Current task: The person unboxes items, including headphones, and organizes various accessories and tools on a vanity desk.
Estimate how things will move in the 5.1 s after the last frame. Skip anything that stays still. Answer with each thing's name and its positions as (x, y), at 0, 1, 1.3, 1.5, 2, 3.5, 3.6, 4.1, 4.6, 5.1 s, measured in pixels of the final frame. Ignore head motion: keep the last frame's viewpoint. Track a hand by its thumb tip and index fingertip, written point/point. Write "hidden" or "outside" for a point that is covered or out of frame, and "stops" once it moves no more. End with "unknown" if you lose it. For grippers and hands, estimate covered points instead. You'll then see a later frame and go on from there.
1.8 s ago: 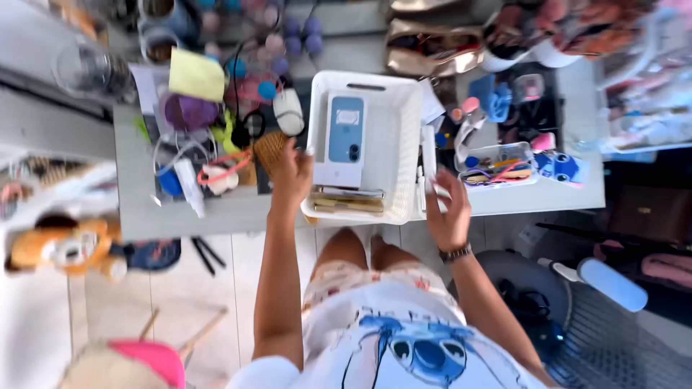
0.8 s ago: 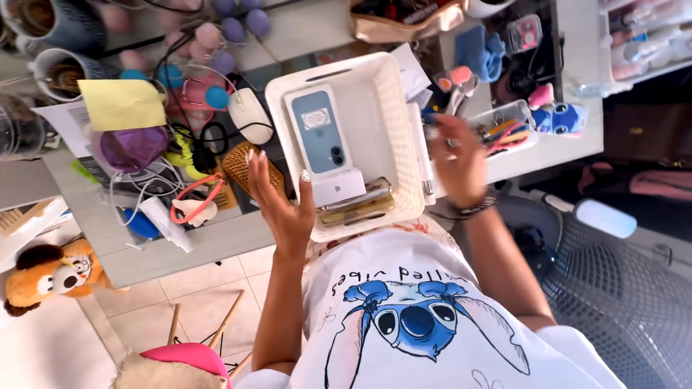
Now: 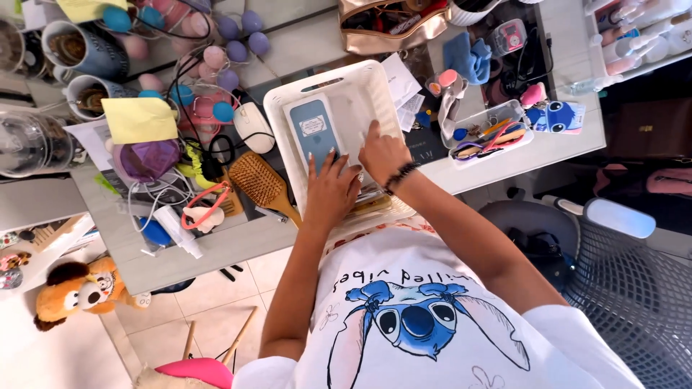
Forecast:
white plastic basket: (337, 146) (337, 146) (337, 146) (337, 146) (339, 151) (320, 162) stops
white selfie stick: (361, 124) (365, 128) (366, 129) (367, 118) (352, 148) stops
white AirPods box (lid): (323, 191) (323, 191) (323, 191) (323, 191) (356, 183) (365, 205) (406, 188) (425, 168) (434, 182) (445, 183)
small black adapter: hidden hidden hidden hidden hidden (413, 63) (456, 65) (472, 158) (424, 115) hidden
left hand: (357, 181)/(358, 169) (385, 141)/(376, 132) (381, 164)/(357, 136) (371, 147)/(368, 135) (334, 204)/(342, 173) (371, 238)/(336, 204) (399, 225)/(379, 182) (413, 177)/(394, 168) (422, 198)/(408, 179) (399, 176)/(434, 165)
right hand: (360, 150)/(376, 128) (415, 123)/(403, 106) (418, 166)/(421, 140) (420, 169)/(423, 146) (480, 164)/(476, 150) (416, 74)/(425, 61) (459, 79)/(462, 71) (480, 162)/(464, 146) (430, 126)/(429, 101) (461, 210)/(445, 151)

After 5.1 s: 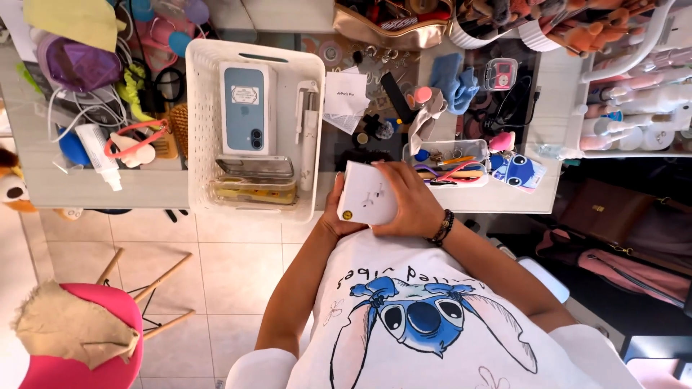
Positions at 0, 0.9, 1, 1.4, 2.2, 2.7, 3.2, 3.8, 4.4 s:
white AirPods box (lid): (368, 194) (384, 179) (385, 177) (397, 175) (397, 174) (399, 169) (408, 188) (399, 196) (411, 169)
left hand: (338, 173)/(377, 173) (363, 211)/(382, 162) (367, 204)/(383, 155) (374, 201)/(373, 146) (370, 186)/(372, 149) (372, 187)/(374, 142) (388, 207)/(389, 159) (369, 232)/(379, 169) (381, 227)/(360, 168)
right hand: (376, 226)/(377, 163) (384, 215)/(405, 149) (387, 213)/(400, 152) (409, 191)/(402, 148) (410, 184)/(399, 145) (403, 188)/(407, 144) (412, 214)/(418, 166) (409, 233)/(400, 185) (429, 202)/(425, 144)

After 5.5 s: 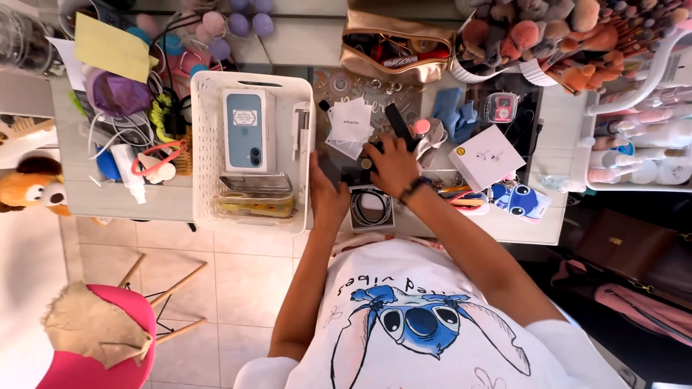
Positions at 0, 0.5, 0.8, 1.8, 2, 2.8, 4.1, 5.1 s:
white AirPods box (lid): (487, 158) (487, 158) (487, 158) (487, 158) (487, 158) (487, 158) (487, 158) (364, 208)
small black adapter: (368, 162) (430, 183) (373, 212) hidden hidden hidden hidden hidden
white earbuds case: (371, 202) (371, 202) (368, 202) (361, 201) (361, 199) (503, 183) (521, 141) (521, 140)
left hand: (342, 183)/(313, 152) (338, 118)/(331, 101) (353, 138)/(353, 125) (360, 225)/(365, 217) (357, 222)/(357, 215) (362, 218)/(358, 192) (361, 144)/(354, 119) (360, 211)/(346, 185)
right hand: (371, 172)/(365, 144) (420, 195)/(422, 169) (379, 222)/(365, 203) (374, 214)/(360, 193) (377, 213)/(364, 188) (491, 196)/(501, 182) (522, 150)/(544, 135) (380, 238)/(370, 183)

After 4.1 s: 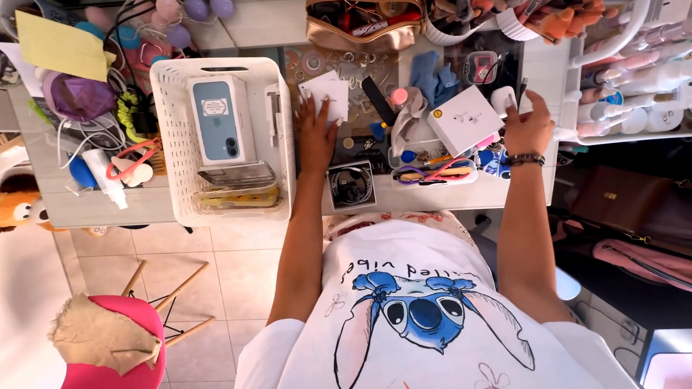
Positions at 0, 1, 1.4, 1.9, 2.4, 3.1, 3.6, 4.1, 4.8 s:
white AirPods box (lid): (465, 121) (346, 187) (351, 186) (350, 184) (356, 182) (218, 144) (199, 174) (200, 181) (205, 177)
left hand: (337, 121)/(327, 96) (343, 190)/(326, 166) (351, 190)/(340, 176) (349, 188)/(334, 174) (358, 201)/(325, 168) (237, 221)/(216, 167) (228, 220)/(225, 181) (228, 236)/(205, 193) (191, 212)/(193, 196)
right hand: (503, 109)/(525, 91) (367, 215)/(349, 160) (364, 212)/(351, 161) (362, 212)/(345, 161) (370, 207)/(372, 139) (242, 162)/(243, 120) (222, 188)/(204, 154) (227, 196)/(207, 167) (220, 183)/(229, 160)

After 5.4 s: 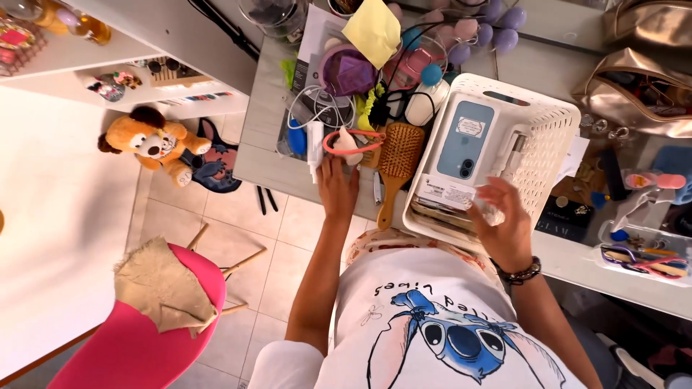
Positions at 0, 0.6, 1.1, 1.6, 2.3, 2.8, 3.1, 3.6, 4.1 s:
small pink and black device: hidden (361, 152) (410, 188) (429, 220) (387, 250) (253, 332) (196, 360) (179, 302) (151, 300)
left hand: (355, 172)/(343, 159) (353, 150)/(360, 153) (414, 196)/(413, 201) (443, 252)/(443, 238) outside outside outside outside outside
right hand: (470, 204)/(492, 176) (457, 216)/(460, 195) (449, 218)/(447, 193) (462, 263)/(466, 254) (331, 357)/(327, 361) outside outside outside outside

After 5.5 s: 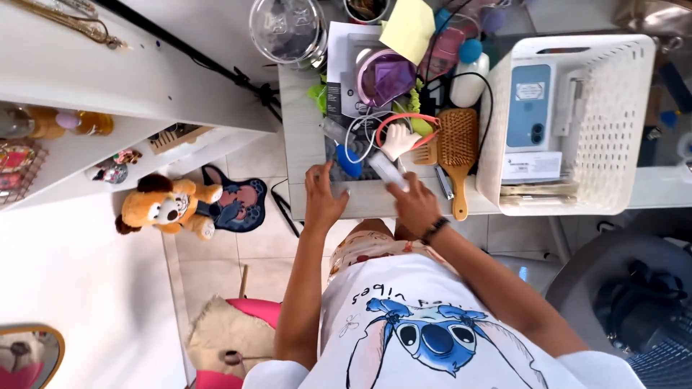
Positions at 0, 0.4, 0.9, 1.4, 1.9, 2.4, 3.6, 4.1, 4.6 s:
white spray bottle: (387, 171) (402, 184) stops
white instruction sheet: (346, 54) (347, 55) (405, 71) (513, 76) (489, 185) stops
grey product package: (351, 99) (351, 99) (368, 96) (387, 92) (366, 124) stops
pastel ball string lights: (476, 30) (476, 30) (476, 30) (476, 30) (475, 35) outside (542, 43) (542, 33) (518, 52)
white wired mouse: (469, 81) (469, 81) (469, 81) hidden hidden hidden (431, 64) (436, 46) hidden
left hand: (343, 191)/(330, 162) (333, 106)/(311, 99) (392, 132)/(393, 125) (366, 119)/(373, 109) (489, 229)/(497, 218) (463, 178)/(466, 139) outside outside/(453, 0) (513, 48)/(480, 74)
right hand: (401, 203)/(388, 188) (415, 205)/(408, 182) (397, 124)/(424, 90) (556, 105)/(572, 86) (488, 71)/(474, 50) outside outside outside outside

